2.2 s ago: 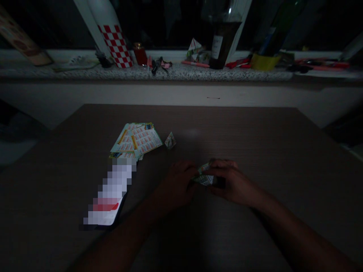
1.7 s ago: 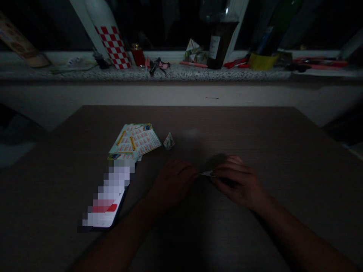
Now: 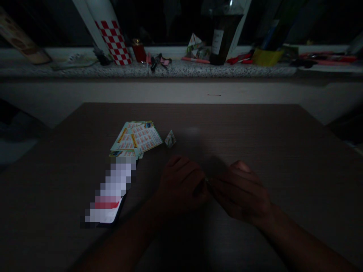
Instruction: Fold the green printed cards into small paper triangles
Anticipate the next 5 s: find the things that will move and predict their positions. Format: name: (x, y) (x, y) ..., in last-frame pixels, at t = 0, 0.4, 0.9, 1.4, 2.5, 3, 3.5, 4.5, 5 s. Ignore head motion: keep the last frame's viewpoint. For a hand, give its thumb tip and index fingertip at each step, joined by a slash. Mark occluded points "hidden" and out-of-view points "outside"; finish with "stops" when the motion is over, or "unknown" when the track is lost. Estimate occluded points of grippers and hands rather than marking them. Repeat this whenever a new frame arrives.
left hand: (205, 180)/(203, 184) (192, 171)/(190, 174) (193, 176)/(195, 174) (204, 197)/(206, 184) (203, 181)/(202, 181) (201, 179)/(201, 180) (201, 179)/(201, 179) (194, 182)/(188, 180) (186, 181)/(184, 180)
right hand: (214, 190)/(210, 189) (219, 186)/(217, 189) (209, 172)/(206, 164) (214, 193)/(205, 180) (209, 180)/(204, 177) (209, 181)/(203, 176) (211, 181)/(204, 175) (221, 180)/(207, 173) (220, 179)/(207, 172)

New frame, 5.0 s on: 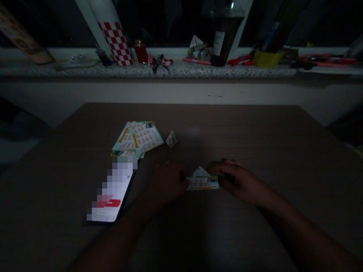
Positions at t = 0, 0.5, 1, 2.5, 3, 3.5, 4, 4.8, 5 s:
partly folded green printed card: (202, 180) (205, 178) (208, 174) (217, 176) (216, 178) (214, 178) (205, 182) (206, 185) (206, 187)
left hand: (187, 181)/(185, 180) (198, 183)/(195, 178) (200, 176)/(201, 181) (205, 178)/(207, 183) (208, 179)/(202, 191) (206, 179)/(191, 195) (212, 185)/(211, 188) (208, 182)/(208, 190) (210, 184)/(210, 192)
right hand: (221, 179)/(208, 172) (208, 180)/(205, 170) (214, 177)/(210, 172) (213, 178)/(215, 174) (212, 182)/(212, 175) (213, 182)/(211, 170) (212, 184)/(210, 170) (216, 178)/(214, 182) (217, 180)/(222, 192)

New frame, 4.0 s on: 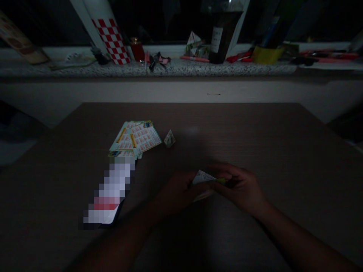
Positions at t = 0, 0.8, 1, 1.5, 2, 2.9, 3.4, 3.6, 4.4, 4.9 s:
partly folded green printed card: (203, 182) (204, 185) (204, 188) (206, 190) (206, 189) (197, 175) (200, 174) (201, 174) (206, 172) (209, 162)
left hand: (210, 185)/(209, 189) (206, 183)/(207, 190) (208, 185)/(208, 193) (210, 188)/(213, 196) (208, 186)/(210, 193) (204, 187)/(208, 185) (206, 186)/(210, 184) (207, 185)/(207, 185) (188, 174)/(190, 170) (192, 169)/(191, 165)
right hand: (210, 184)/(208, 170) (214, 179)/(212, 183) (215, 180)/(221, 193) (218, 184)/(226, 203) (230, 172)/(230, 186) unknown

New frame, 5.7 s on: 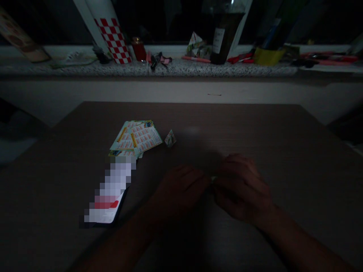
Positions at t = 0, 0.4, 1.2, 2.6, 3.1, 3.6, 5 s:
partly folded green printed card: (213, 179) (211, 178) (215, 178) (204, 168) (204, 172) (203, 172) (202, 167)
left hand: (207, 187)/(210, 183) (209, 188)/(209, 191) (201, 183)/(207, 182) (197, 175)/(198, 175) (196, 185)/(197, 180) (191, 184)/(192, 173) (199, 174)/(196, 172)
right hand: (218, 186)/(216, 185) (215, 189)/(212, 189) (228, 178)/(229, 179) (216, 175)/(216, 160) (217, 181)/(212, 181) (217, 183)/(210, 175) (212, 173)/(203, 169)

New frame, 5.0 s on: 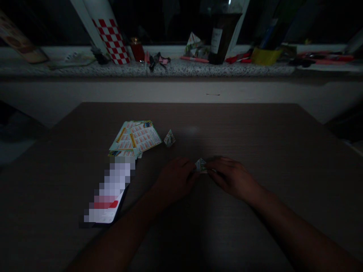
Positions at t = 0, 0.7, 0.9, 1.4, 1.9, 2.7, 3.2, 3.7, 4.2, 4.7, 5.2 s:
partly folded green printed card: (201, 166) (202, 167) (202, 166) (201, 166) (202, 166) (203, 166) (214, 159) (208, 163) (209, 164) (212, 165) (213, 166)
left hand: (198, 174)/(195, 172) (197, 167)/(195, 168) (197, 167)/(194, 168) (196, 167)/(194, 168) (197, 167)/(194, 167) (197, 169)/(195, 169) (203, 172)/(195, 160) (205, 172)/(196, 160) (199, 170)/(194, 161) (195, 168)/(198, 158) (197, 170)/(198, 157)
right hand: (211, 172)/(202, 168) (210, 170)/(202, 165) (209, 170)/(202, 166) (204, 169)/(203, 169) (208, 170)/(205, 169) (206, 172)/(202, 161) (211, 165)/(219, 160) (206, 168)/(213, 164) (208, 170)/(216, 165) (210, 171)/(218, 163) (212, 172)/(219, 162)

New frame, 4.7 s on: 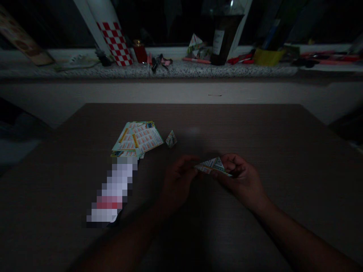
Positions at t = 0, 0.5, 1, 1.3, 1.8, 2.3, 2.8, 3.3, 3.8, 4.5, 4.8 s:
partly folded green printed card: (213, 166) (215, 167) (217, 167) (217, 168) (218, 169) (218, 172) (217, 175) (216, 175) (218, 173) (211, 169) (203, 174)
left hand: (197, 169)/(200, 159) (199, 171)/(200, 158) (199, 172)/(199, 163) (203, 173)/(201, 167) (204, 173)/(205, 174) (202, 175)/(196, 190) (205, 180)/(195, 195) (206, 181)/(194, 198) (204, 181)/(201, 183) (205, 174)/(206, 187) (209, 181)/(209, 184)
right hand: (212, 172)/(219, 165) (213, 173)/(221, 164) (216, 171)/(225, 163) (216, 173)/(225, 165) (216, 174)/(224, 167) (215, 179)/(222, 170) (215, 184)/(221, 170) (216, 185)/(219, 167) (216, 180)/(221, 165) (217, 177)/(222, 162) (214, 178)/(218, 165)

